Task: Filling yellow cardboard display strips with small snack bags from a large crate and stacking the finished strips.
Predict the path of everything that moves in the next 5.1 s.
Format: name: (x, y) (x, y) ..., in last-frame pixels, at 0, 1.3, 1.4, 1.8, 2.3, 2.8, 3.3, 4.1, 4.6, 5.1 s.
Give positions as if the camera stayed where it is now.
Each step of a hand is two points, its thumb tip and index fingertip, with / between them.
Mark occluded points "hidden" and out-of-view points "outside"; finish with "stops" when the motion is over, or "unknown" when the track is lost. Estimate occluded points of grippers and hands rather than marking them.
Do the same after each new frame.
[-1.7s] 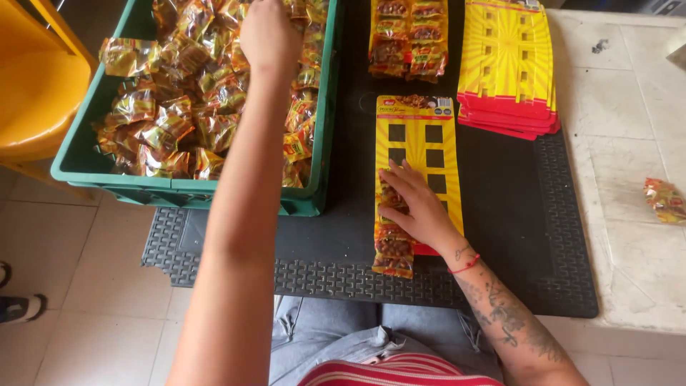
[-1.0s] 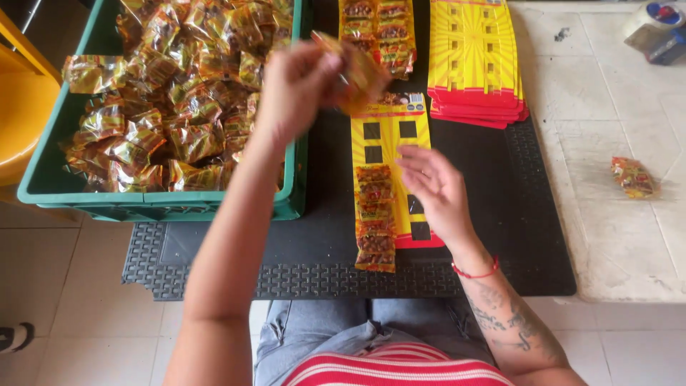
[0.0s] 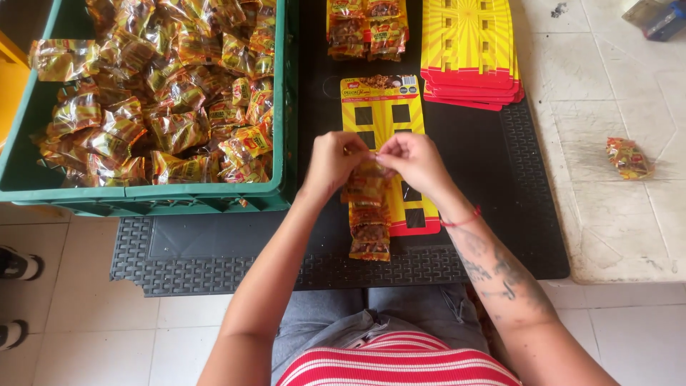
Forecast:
small orange snack bag: (367, 180) (360, 147) stops
small orange snack bag: hidden (224, 4) (265, 31) (374, 154) (366, 137) (362, 127) (358, 117) stops
small orange snack bag: hidden hidden hidden hidden hidden hidden hidden (411, 241) (416, 228) (397, 235)
left hand: (370, 153)/(370, 149) (231, 6)/(231, 30) outside/(252, 36) (360, 146)/(358, 149) (357, 119)/(357, 116) (350, 53)/(349, 59) (222, 60)/(223, 21) (411, 213)/(406, 214) (406, 202)/(399, 201) (363, 207)/(368, 196)
right hand: (379, 159)/(379, 155) (353, 171)/(358, 152) (359, 158)/(362, 138) (367, 177)/(380, 160) (370, 121)/(372, 119) (353, 116)/(357, 109) (366, 165)/(367, 138) (408, 220)/(411, 211) (431, 205)/(430, 209) (385, 237)/(389, 206)

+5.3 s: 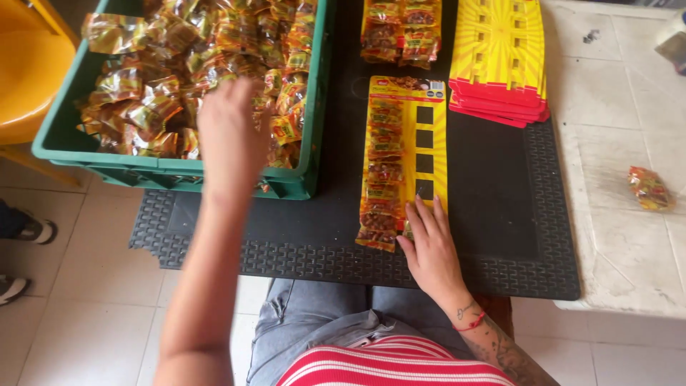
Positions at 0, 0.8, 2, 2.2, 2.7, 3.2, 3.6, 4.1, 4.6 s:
small orange snack bag: hidden (429, 216) (427, 240) (429, 209) (427, 206) stops
small orange snack bag: hidden hidden hidden hidden hidden hidden (267, 88) (405, 176) (429, 190)
left hand: (268, 114)/(263, 93) (423, 235)/(413, 214) (432, 229)/(428, 214) (421, 192)/(419, 192) (408, 160)/(410, 154) (332, 54)/(312, 60) (277, 100)/(277, 89) (410, 167)/(402, 169) (414, 164)/(415, 166)
right hand: (398, 236)/(406, 206) (402, 224)/(420, 199) (430, 220)/(438, 201) (435, 195)/(447, 176) (409, 196)/(415, 178) (400, 209)/(405, 185) (403, 201)/(410, 183) (405, 195)/(416, 175) (444, 174)/(445, 174)

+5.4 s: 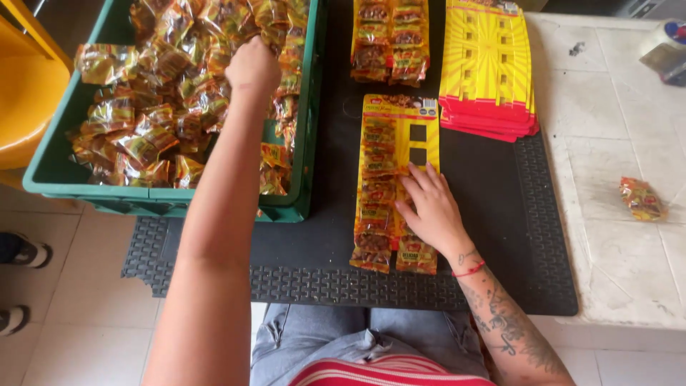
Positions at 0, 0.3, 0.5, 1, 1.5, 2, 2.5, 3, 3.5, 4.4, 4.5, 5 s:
small orange snack bag: hidden (224, 19) (226, 21) (392, 170) (406, 204) (467, 199) (418, 201) (414, 162) stops
small orange snack bag: hidden hidden hidden hidden (379, 195) (236, 131) (220, 157) stops
small orange snack bag: hidden hidden hidden hidden hidden hidden hidden hidden (217, 79) (429, 202) (423, 191) (364, 218)
left hand: (265, 67)/(265, 56) (220, 75)/(232, 46) (215, 43)/(224, 31) (378, 144)/(386, 138) (409, 212)/(398, 187) (289, 122)/(243, 69) (413, 173)/(410, 171) (400, 136)/(398, 129) (220, 102)/(212, 82) (403, 201)/(394, 188) (394, 192)/(388, 190) (380, 195)/(375, 198)
right hand: (398, 201)/(401, 179) (398, 202)/(402, 179) (397, 202)/(400, 178) (374, 198)/(387, 155) (397, 207)/(411, 221) (485, 209)/(472, 191) (429, 175)/(430, 171) (406, 152)/(410, 144) (392, 181)/(396, 154) (424, 176)/(420, 186) (430, 178)/(417, 190) (490, 181)/(462, 194)

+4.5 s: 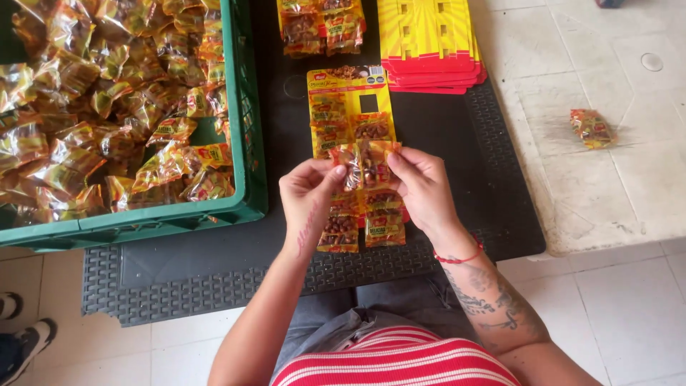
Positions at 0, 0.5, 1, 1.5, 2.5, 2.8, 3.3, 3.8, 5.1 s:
yellow display strip with snack bags: (354, 145) (354, 145) (354, 145) (354, 145) (350, 81) outside outside outside outside
small orange snack bag: (329, 139) (329, 139) hidden hidden (318, 66) outside outside outside outside
small orange snack bag: (327, 112) (327, 112) hidden hidden (313, 39) outside outside outside outside
small orange snack bag: (385, 228) (385, 228) (385, 228) (385, 228) (384, 183) (350, 19) (339, 31) (342, 38) (342, 38)
small orange snack bag: (383, 200) (383, 200) (383, 200) (383, 200) (383, 151) outside (333, 3) stops
small orange snack bag: (374, 170) (374, 170) (374, 170) (374, 170) (376, 121) outside outside stops
small orange snack bag: (371, 129) (371, 129) (371, 129) (371, 129) (371, 85) outside outside stops
small orange snack bag: (366, 165) (303, 208) (370, 109) (360, 104) (360, 38) outside outside stops
stack of yellow and red cardboard strips: (429, 38) (429, 38) (429, 38) (429, 38) (429, 38) (429, 38) (429, 38) (425, 23) (418, 146)
empty yellow cardboard strip: hidden hidden hidden hidden (426, 5) (426, 5) (426, 5) (423, 15) (417, 135)
left hand: (350, 168)/(344, 168) (330, 176)/(326, 179) (358, 101)/(362, 83) (346, 94)/(332, 68) (353, 156)/(338, 136) outside/(277, 8) (307, 33)/(286, 8) (377, 126)/(366, 96) (411, 233)/(405, 187)
right hand: (379, 148)/(370, 163) (439, 139)/(417, 157) (381, 99)/(381, 101) (361, 96)/(369, 94) (372, 79)/(379, 43) outside (354, 27)/(357, 20) (435, 57)/(472, 53) (377, 53)/(386, 41)

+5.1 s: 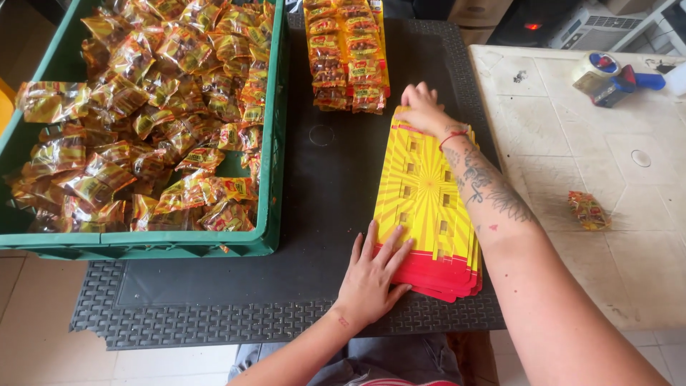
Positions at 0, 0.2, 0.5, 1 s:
empty yellow cardboard strip: (427, 193) (431, 193) (439, 190) (445, 188)
left hand: (413, 285)/(412, 240) (416, 286)/(412, 237) (389, 161)/(391, 135) (421, 133)/(417, 136)
right hand: (396, 116)/(406, 108) (407, 121)/(415, 110) (436, 159)/(424, 153) (441, 188)/(419, 185)

